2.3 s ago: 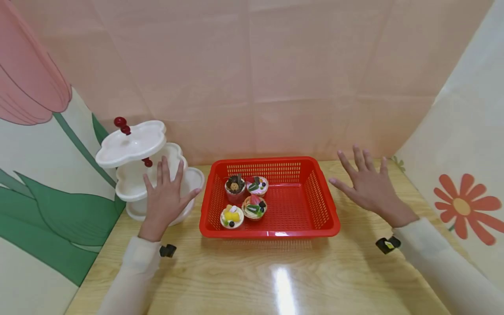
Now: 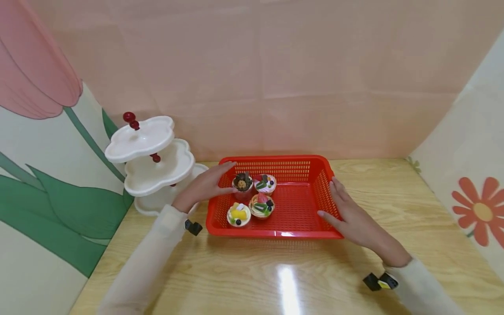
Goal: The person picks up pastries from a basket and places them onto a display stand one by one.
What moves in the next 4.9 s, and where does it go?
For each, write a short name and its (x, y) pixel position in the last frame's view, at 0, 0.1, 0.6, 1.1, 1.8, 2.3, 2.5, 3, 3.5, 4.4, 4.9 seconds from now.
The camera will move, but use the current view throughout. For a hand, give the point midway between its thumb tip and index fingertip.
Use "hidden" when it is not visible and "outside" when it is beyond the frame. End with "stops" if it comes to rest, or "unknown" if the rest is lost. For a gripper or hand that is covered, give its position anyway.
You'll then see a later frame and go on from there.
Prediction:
chocolate cookie-topped cup cake: (243, 186) (243, 186) (243, 186) (243, 186) (243, 185) (242, 186) (243, 187) (243, 186) (244, 182) (242, 174) (234, 172)
left hand: (245, 178) (246, 178) (252, 180) (251, 185) (251, 186) (251, 188) (251, 189) (251, 187) (253, 182) (251, 171) (242, 170)

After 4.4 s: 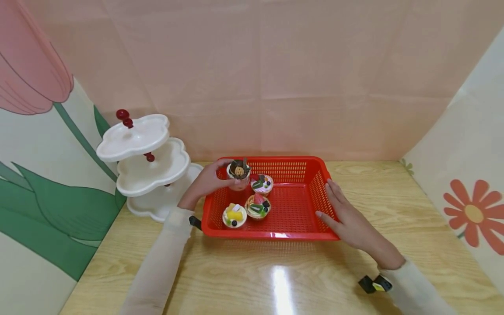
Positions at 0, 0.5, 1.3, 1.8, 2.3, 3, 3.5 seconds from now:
chocolate cookie-topped cup cake: (239, 174) (230, 172) (205, 164) (180, 147) (157, 134) (141, 123) (139, 123)
left hand: (247, 171) (238, 170) (213, 162) (185, 144) (161, 130) (145, 118) (144, 118)

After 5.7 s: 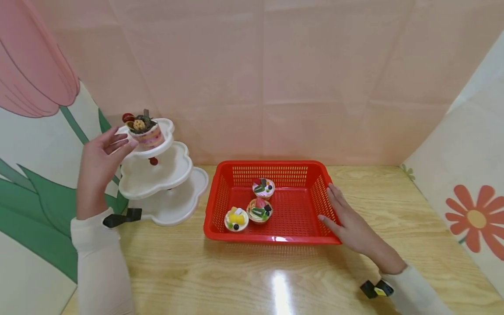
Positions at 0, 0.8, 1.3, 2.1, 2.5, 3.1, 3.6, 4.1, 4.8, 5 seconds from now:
left hand: (135, 131) (163, 155) (218, 173) (247, 200) (248, 209) (244, 217) (244, 221) (246, 222) (248, 217) (247, 214)

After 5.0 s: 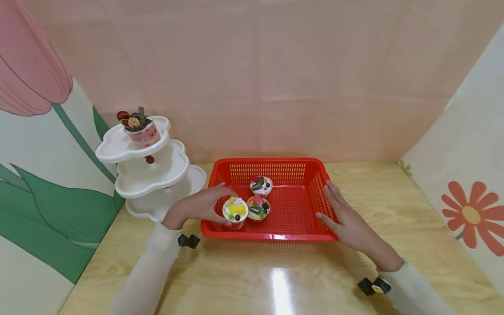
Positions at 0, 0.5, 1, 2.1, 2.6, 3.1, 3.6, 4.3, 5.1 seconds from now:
yellow mango-topped cup cake: (235, 212) (231, 207) (230, 205) (220, 197) (203, 196) (177, 183) (145, 168) (103, 146) (98, 135)
left hand: (244, 212) (241, 206) (240, 204) (229, 195) (210, 195) (183, 181) (149, 164) (106, 142) (103, 130)

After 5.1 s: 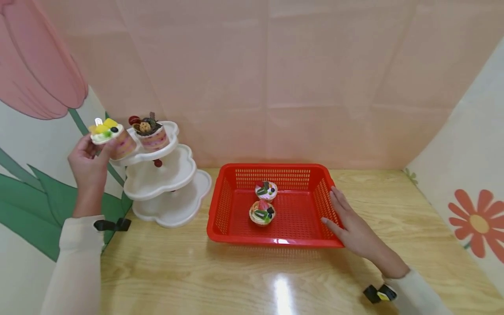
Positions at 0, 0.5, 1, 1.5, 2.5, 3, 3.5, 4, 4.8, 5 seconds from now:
yellow mango-topped cup cake: (112, 138) (115, 138) (119, 138) (121, 139) stops
left hand: (116, 134) (119, 133) (123, 133) (127, 135) (118, 138) (116, 148) (137, 164) (176, 174) (250, 188) (257, 193)

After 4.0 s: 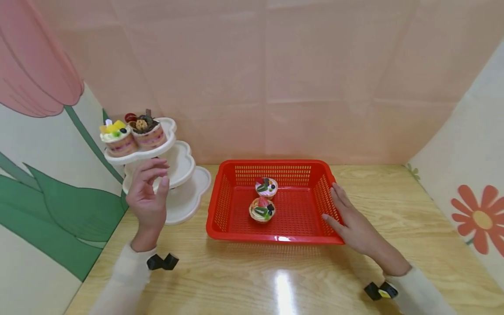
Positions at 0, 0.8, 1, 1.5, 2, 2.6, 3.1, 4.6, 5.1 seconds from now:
left hand: (173, 172) (249, 186) (257, 190) (267, 198) (271, 204) (270, 206) (271, 209) (272, 212) (273, 214)

